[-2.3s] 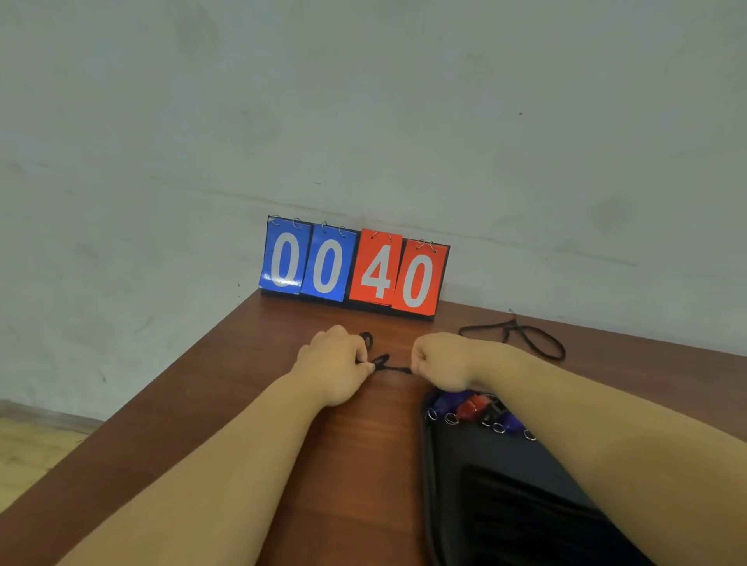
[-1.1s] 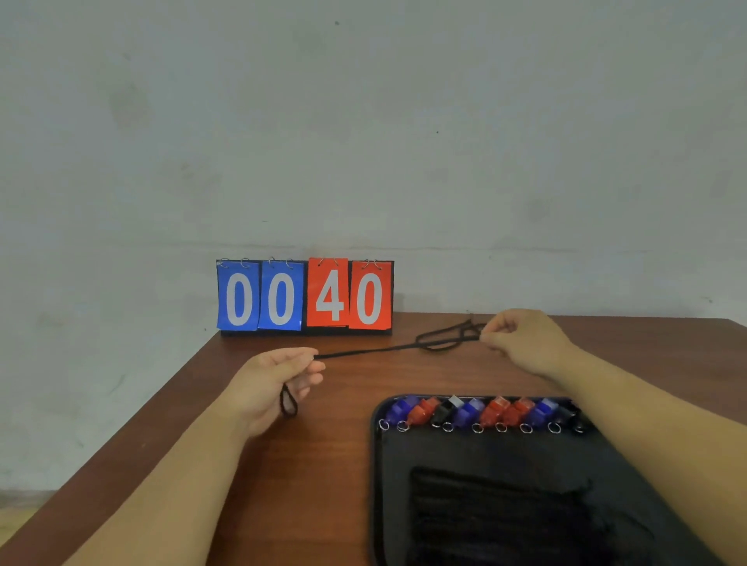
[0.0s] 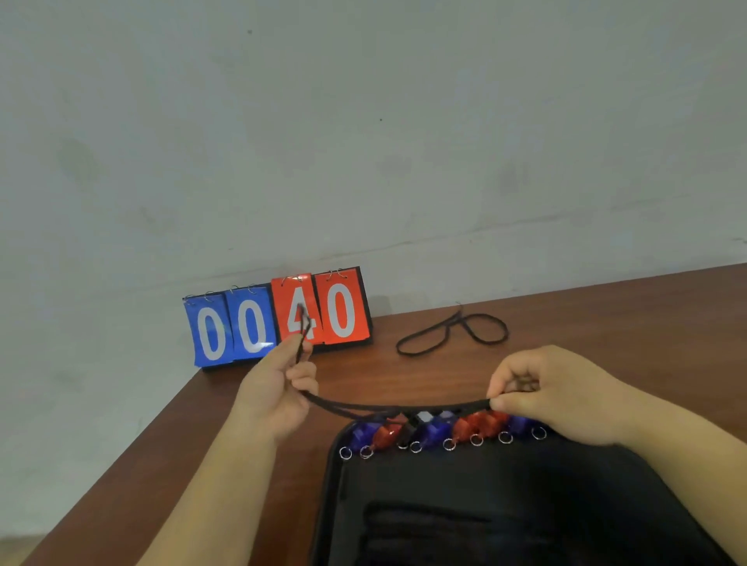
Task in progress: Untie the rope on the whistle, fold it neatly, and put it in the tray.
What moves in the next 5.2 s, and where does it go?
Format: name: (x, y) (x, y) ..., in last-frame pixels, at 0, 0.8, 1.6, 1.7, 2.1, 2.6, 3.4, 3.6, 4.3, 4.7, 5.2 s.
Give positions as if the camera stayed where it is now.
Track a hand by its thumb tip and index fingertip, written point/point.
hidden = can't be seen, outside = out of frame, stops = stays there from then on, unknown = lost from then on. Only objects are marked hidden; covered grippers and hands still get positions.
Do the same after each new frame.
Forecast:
black lanyard cord: (373, 410) (428, 439) (441, 433) (442, 424) (437, 377) (440, 388) (436, 421) (443, 470) (450, 507) stops
left hand: (301, 336)/(308, 340) (421, 394)/(426, 390) (421, 398)/(424, 393) (415, 398)/(416, 391) (374, 386)/(374, 370) (371, 403)/(375, 393) (372, 445)/(370, 445) (373, 474)/(377, 469) (382, 498)/(386, 502) (380, 505)/(384, 501) (390, 428)/(382, 427)
right hand: (491, 403)/(494, 405) (483, 413)/(465, 383) (484, 398)/(483, 400) (490, 389)/(488, 393) (506, 370)/(505, 374) (508, 368)/(504, 369) (505, 401)/(504, 409) (514, 458)/(521, 468) (526, 505)/(521, 504) (528, 506)/(527, 503) (505, 420)/(521, 418)

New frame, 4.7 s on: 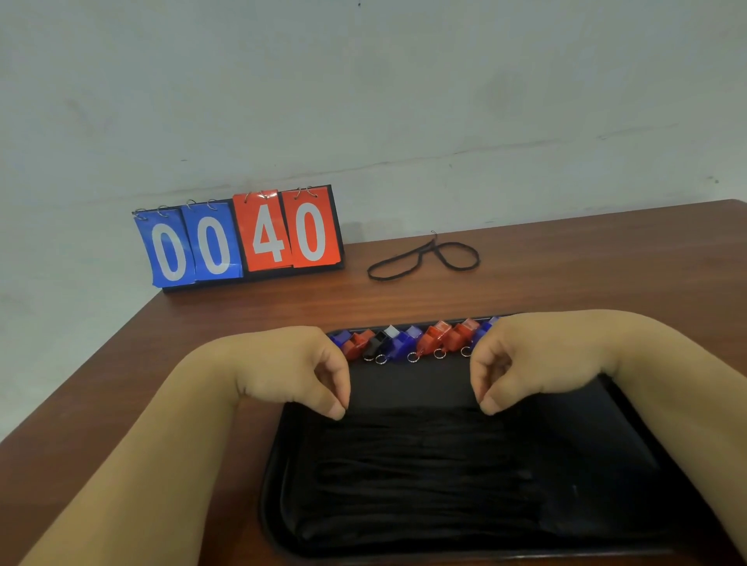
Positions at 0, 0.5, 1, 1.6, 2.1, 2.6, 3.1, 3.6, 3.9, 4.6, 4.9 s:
black lanyard cord: (425, 256) (425, 256) (425, 256) (425, 256) (430, 257) (433, 242) (423, 326) (430, 363) (420, 369) (387, 335) (393, 330)
left hand: (342, 408)/(347, 404) (356, 341)/(347, 340) (373, 300)/(370, 279) (422, 285)/(398, 253) (393, 272)/(390, 277) (369, 194)/(375, 203) (357, 273)/(376, 286) (418, 317)/(425, 344) (424, 307)/(429, 324) (371, 277)/(394, 268) (373, 277)/(398, 269)
right hand: (481, 405)/(480, 403) (468, 331)/(483, 330) (491, 285)/(490, 267) (485, 278)/(495, 253) (467, 273)/(472, 278) (501, 184)/(500, 192) (479, 272)/(482, 280) (458, 301)/(453, 304) (456, 296)/(453, 303) (443, 366)/(417, 343) (438, 371)/(393, 330)

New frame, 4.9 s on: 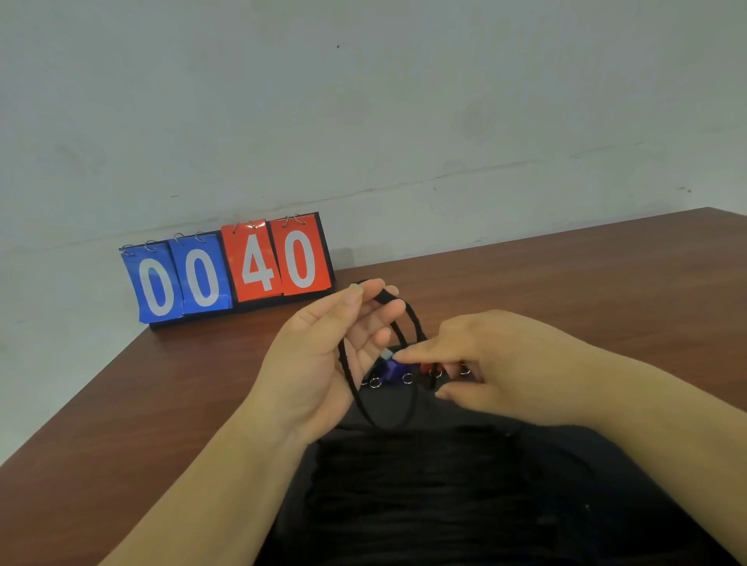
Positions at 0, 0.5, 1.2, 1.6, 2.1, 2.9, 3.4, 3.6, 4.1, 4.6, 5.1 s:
black lanyard cord: (385, 350) (390, 322) (409, 354) (423, 361) (377, 331) (362, 292) (347, 342) (376, 388) (424, 384) (421, 360) (398, 331)
left hand: (359, 292)/(385, 284) (343, 287)/(355, 298) (365, 311)/(374, 335) (445, 382)/(432, 323) (350, 312)/(371, 303) (257, 298)/(259, 256) (240, 272)/(262, 276) (306, 288)/(339, 301) (406, 355)/(416, 386) (402, 355)/(420, 348) (335, 329)/(339, 319)
right hand: (433, 388)/(384, 348) (437, 321)/(438, 329) (452, 324)/(456, 304) (451, 325)/(447, 319) (461, 313)/(461, 304) (484, 313)/(485, 309) (475, 326)/(475, 318) (468, 334)/(467, 318) (446, 375)/(429, 343) (449, 336)/(449, 334) (465, 325)/(468, 327)

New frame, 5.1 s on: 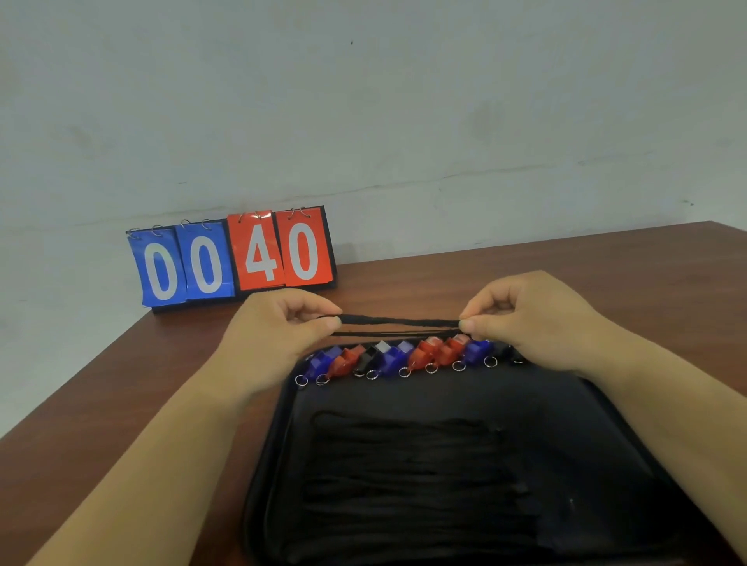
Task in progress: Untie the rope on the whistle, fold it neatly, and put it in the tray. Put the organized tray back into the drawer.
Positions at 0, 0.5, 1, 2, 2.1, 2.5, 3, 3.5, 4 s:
black lanyard cord: (397, 324) (399, 401) (400, 415) hidden hidden hidden hidden hidden hidden
black plastic tray: (458, 446) (458, 446) (458, 446) (456, 445) (453, 444) (450, 448) outside outside hidden
left hand: (335, 320)/(339, 311) (341, 401)/(345, 403) (344, 395)/(338, 411) (284, 417)/(303, 396) (285, 418)/(303, 396) (275, 410)/(261, 368) (215, 561)/(210, 458) outside unknown
right hand: (462, 323)/(465, 324) (454, 392)/(456, 397) (454, 398)/(465, 408) (563, 398)/(561, 373) (560, 397)/(558, 369) (568, 421)/(583, 374) (585, 525)/(601, 434) outside unknown

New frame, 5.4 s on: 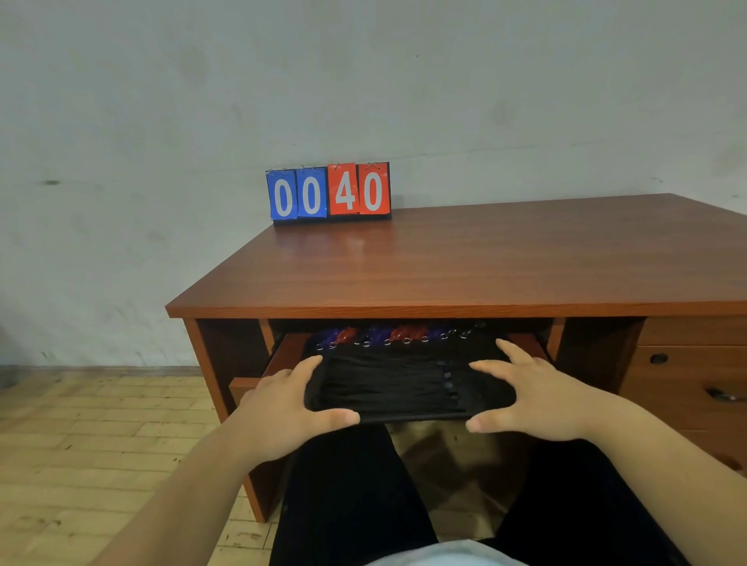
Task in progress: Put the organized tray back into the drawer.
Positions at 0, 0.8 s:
black plastic tray: (403, 373) (403, 353)
left hand: (359, 411)/(326, 354) (356, 365)/(315, 338)
right hand: (470, 426)/(468, 362) (438, 376)/(456, 344)

